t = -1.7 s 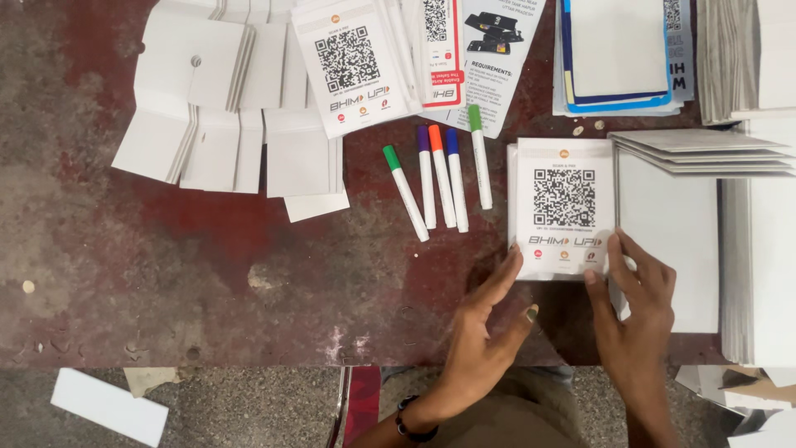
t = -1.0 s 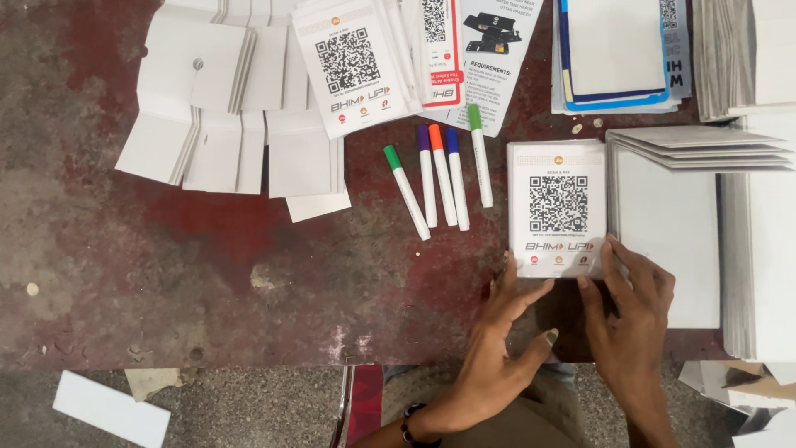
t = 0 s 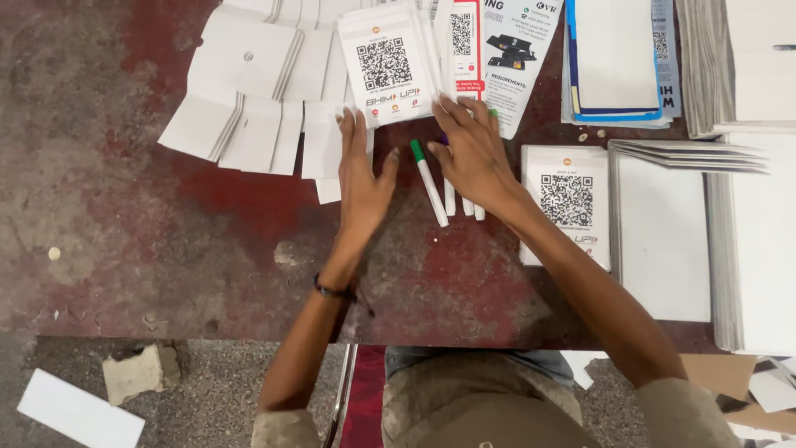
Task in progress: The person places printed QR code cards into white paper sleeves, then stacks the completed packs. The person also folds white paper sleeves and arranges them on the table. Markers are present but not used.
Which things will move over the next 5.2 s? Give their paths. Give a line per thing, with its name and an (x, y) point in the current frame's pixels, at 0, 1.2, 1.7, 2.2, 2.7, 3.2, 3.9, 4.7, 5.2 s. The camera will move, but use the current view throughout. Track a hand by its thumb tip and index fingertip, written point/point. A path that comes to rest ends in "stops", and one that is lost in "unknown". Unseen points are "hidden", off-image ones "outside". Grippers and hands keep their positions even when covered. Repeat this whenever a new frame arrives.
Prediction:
stack of QR code cards: (565, 207) (565, 207) (565, 207) (565, 207) (565, 207) (553, 203) (549, 199) (546, 211) (546, 211)
QR code card in sleeve: (384, 67) (402, 129) (529, 139) (574, 197) (560, 198) (558, 198) (553, 193) (546, 208) (546, 208)
QR code card in sleeve: hidden (392, 63) (392, 63) (392, 63) (392, 63) (392, 63) (392, 63) (392, 63) (357, 87)
left hand: (394, 149)/(358, 108) (407, 216)/(386, 170) (506, 254)/(508, 203) (541, 298)/(546, 253) (527, 300)/(525, 255) (524, 293)/(517, 236) (523, 286)/(517, 232) (358, 153)/(331, 111) (359, 144)/(326, 112)
right hand: (434, 146)/(438, 106) (457, 174)/(451, 146) (568, 216)/(571, 185) (594, 282)/(599, 263) (573, 281)/(574, 265) (573, 272)/(593, 240) (571, 265)/(591, 237) (474, 219)/(468, 179) (381, 150)/(389, 110)

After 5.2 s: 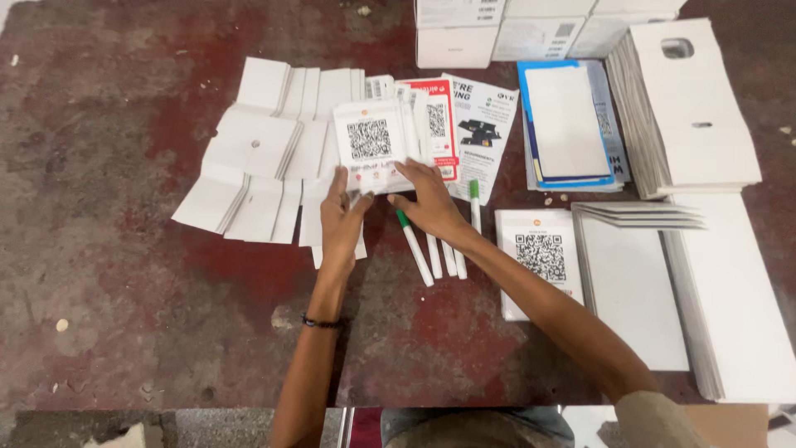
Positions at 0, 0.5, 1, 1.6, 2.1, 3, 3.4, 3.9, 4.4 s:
QR code card in sleeve: (371, 146) (390, 163) (478, 174) (566, 247) stops
QR code card with cartoon logo: hidden (384, 127) (384, 127) (384, 127) (384, 127) (384, 127) (355, 137) (314, 164) (295, 172)
printed hiring flyer: (478, 137) (478, 137) (478, 137) (478, 137) (478, 137) (453, 96) (430, 104) (401, 113) (385, 115)
red and white QR card: (435, 127) (435, 127) (435, 127) (435, 127) (435, 127) (449, 75) (406, 77) (373, 92) (360, 120)
pile of white paper sleeves: (276, 156) (276, 156) (276, 156) (276, 156) (276, 156) (276, 156) (294, 130) (253, 144) (231, 148)
left hand: (371, 196)/(341, 167) (390, 228)/(369, 190) (467, 270)/(451, 225) (540, 327)/(528, 273) (544, 337)/(531, 280) (478, 113)/(495, 69) (429, 110)/(440, 79) (391, 126)/(389, 95) (401, 125)/(393, 105)
right hand: (392, 199)/(398, 164) (426, 194)/(424, 168) (521, 225)/(521, 197) (595, 303)/(598, 284) (587, 311)/(587, 287) (570, 305)/(584, 276) (570, 302)/(584, 273) (569, 302)/(581, 273) (569, 302)/(589, 270)

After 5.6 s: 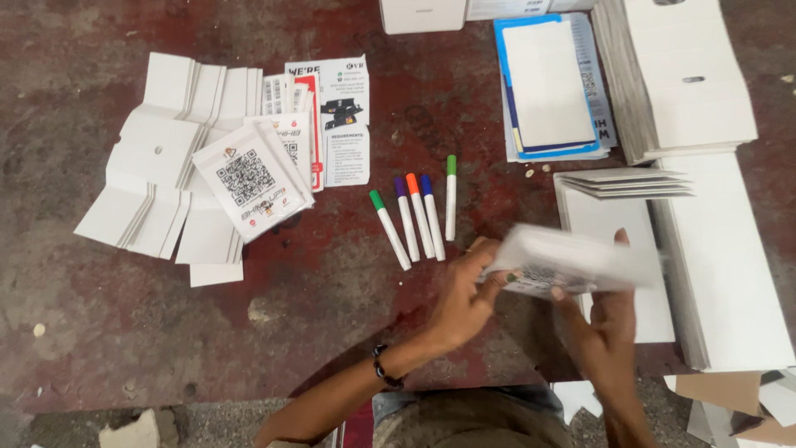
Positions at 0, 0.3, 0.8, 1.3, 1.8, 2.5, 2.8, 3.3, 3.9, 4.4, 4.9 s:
stack of QR code cards: (570, 261) (537, 264) (533, 288) (508, 256) (465, 90) (457, 84) (455, 81) stops
QR code card in sleeve: (560, 276) (547, 272) (528, 266) (509, 260) (468, 90) (457, 83) (455, 80) (455, 80) (449, 78) stops
left hand: (511, 277)/(521, 256) (520, 292)/(496, 234) (472, 310)/(442, 254) (446, 300)/(426, 254) (470, 156)/(422, 88) (446, 136)/(425, 88) (445, 131)/(424, 92) (443, 133)/(425, 91) (441, 134)/(425, 94) (437, 128)/(424, 93) (427, 133)/(426, 98)
right hand: (555, 293)/(611, 239) (546, 293)/(574, 250) (548, 313)/(520, 272) (558, 266)/(532, 235) (488, 85)/(487, 72) (474, 143)/(484, 83) (486, 129)/(484, 84) (488, 139)/(471, 91) (493, 134)/(467, 82) (486, 135)/(466, 84) (485, 130)/(470, 82)

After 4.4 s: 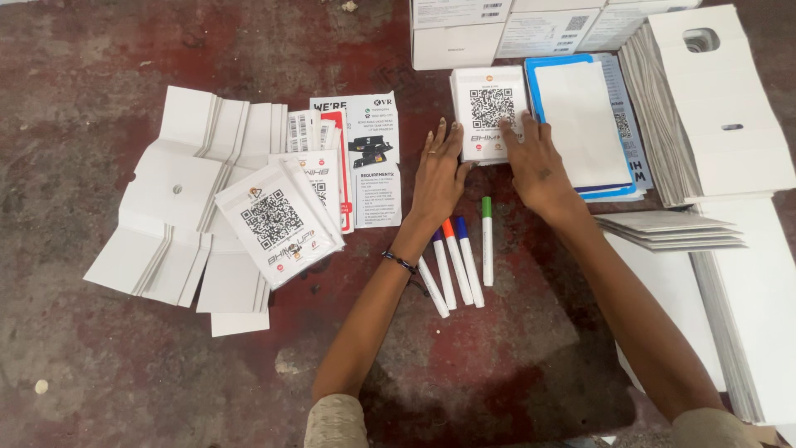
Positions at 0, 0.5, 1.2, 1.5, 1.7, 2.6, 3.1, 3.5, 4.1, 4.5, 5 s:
QR code card with cartoon logo: (274, 223) (274, 223) (274, 223) (274, 223) (268, 229) (287, 240) (435, 136) (495, 109) (491, 115) stops
left hand: (470, 161)/(457, 126) (460, 167)/(461, 132) (403, 175)/(382, 156) (283, 255)/(251, 236) (269, 281)/(238, 265) (301, 292)/(268, 268) (410, 181)/(398, 149) (475, 161)/(465, 134) (473, 162)/(454, 135) (447, 178)/(429, 148) (268, 276)/(242, 261)
right hand: (523, 171)/(505, 119) (520, 164)/(507, 116) (483, 167)/(471, 118) (374, 237)/(334, 205) (344, 262)/(300, 240) (365, 273)/(327, 248) (487, 197)/(473, 168) (533, 173)/(531, 137) (527, 169)/(521, 141) (510, 181)/(498, 142) (360, 260)/(318, 233)

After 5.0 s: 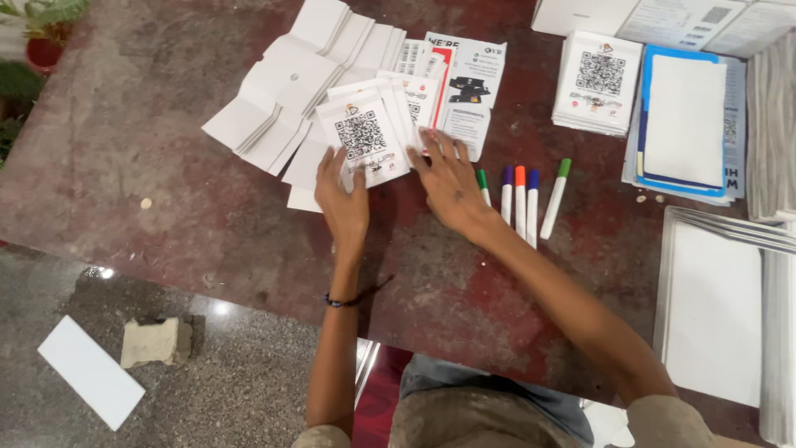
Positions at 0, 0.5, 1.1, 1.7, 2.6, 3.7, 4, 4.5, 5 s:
QR code card with cartoon logo: (362, 141) (360, 155) (414, 125) (581, 103) (599, 91) stops
left hand: (361, 168)/(344, 150) (354, 191)/(328, 166) (393, 167)/(358, 133) (554, 134)/(549, 93) (565, 133)/(564, 92) (534, 137)/(538, 97) (418, 148)/(406, 114) (355, 178)/(333, 154) (364, 169)/(331, 144)
right hand: (440, 182)/(414, 145) (418, 199)/(388, 162) (466, 171)/(454, 142) (600, 159)/(608, 134) (605, 136)/(615, 110) (593, 137)/(611, 103) (509, 145)/(505, 119) (422, 183)/(412, 162) (430, 184)/(410, 164)

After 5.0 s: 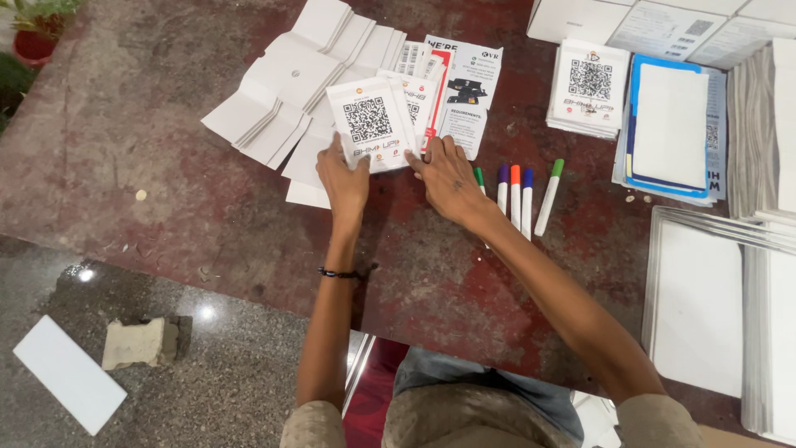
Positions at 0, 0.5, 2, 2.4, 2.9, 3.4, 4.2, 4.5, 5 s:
QR code card in sleeve: (368, 124) (382, 116) (598, 88) (594, 85) stops
QR code card in sleeve: hidden hidden (383, 127) (383, 127) (383, 127) (378, 124) (380, 136) (400, 122) (513, 97)
left hand: (366, 159)/(334, 134) (382, 152)/(359, 125) (544, 129)/(559, 105) (544, 134)/(555, 103) (556, 125)/(554, 90) (399, 143)/(385, 115) (374, 171)/(346, 142) (392, 159)/(371, 129) (493, 144)/(482, 103)
right hand: (430, 174)/(411, 154) (426, 171)/(421, 140) (629, 136)/(626, 114) (624, 137)/(621, 111) (619, 140)/(625, 104) (466, 154)/(469, 135) (421, 175)/(422, 155) (435, 166)/(440, 134) (539, 146)/(550, 116)

